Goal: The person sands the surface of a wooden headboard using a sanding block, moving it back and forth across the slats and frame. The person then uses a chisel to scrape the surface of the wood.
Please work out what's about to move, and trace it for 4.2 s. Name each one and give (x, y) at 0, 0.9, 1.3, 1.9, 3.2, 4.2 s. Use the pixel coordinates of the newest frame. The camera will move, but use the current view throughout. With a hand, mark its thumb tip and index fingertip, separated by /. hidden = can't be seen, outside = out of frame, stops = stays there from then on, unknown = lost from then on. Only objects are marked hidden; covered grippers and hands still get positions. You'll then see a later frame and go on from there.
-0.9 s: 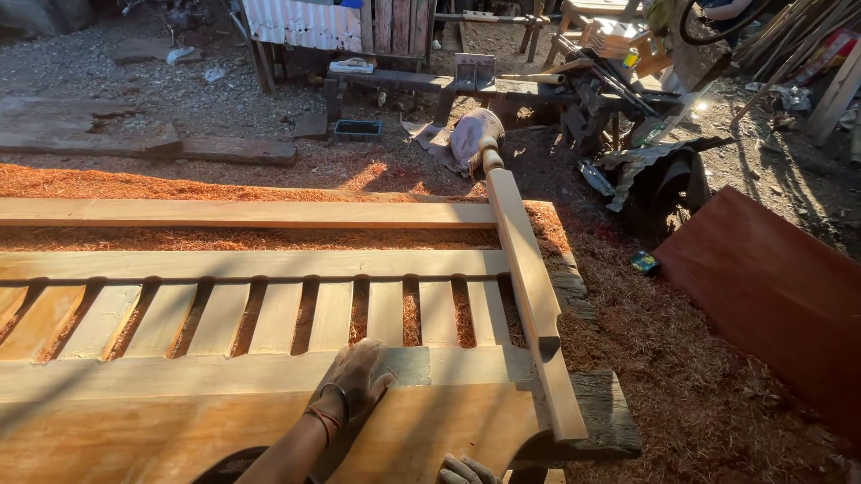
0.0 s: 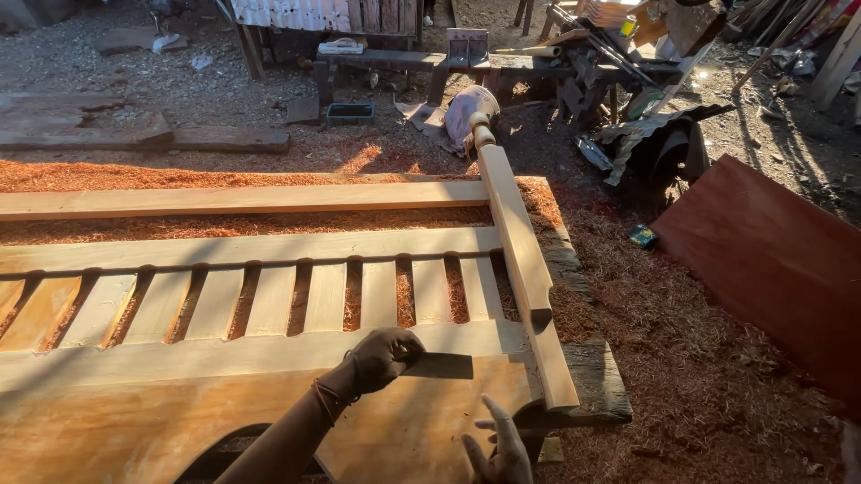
dark gray sandpaper sheet: (436, 366) (717, 300) (620, 296) (777, 296) (399, 249) (172, 256)
left hand: (401, 366)/(418, 355) (397, 387)/(380, 362) (396, 393)/(384, 370) (394, 402)/(383, 381) (178, 451)/(185, 440) outside
right hand: (467, 433)/(482, 398) (718, 330)/(708, 327) (658, 330)/(650, 334) (722, 307)/(718, 313) (367, 291)/(360, 292) (152, 298)/(151, 303)

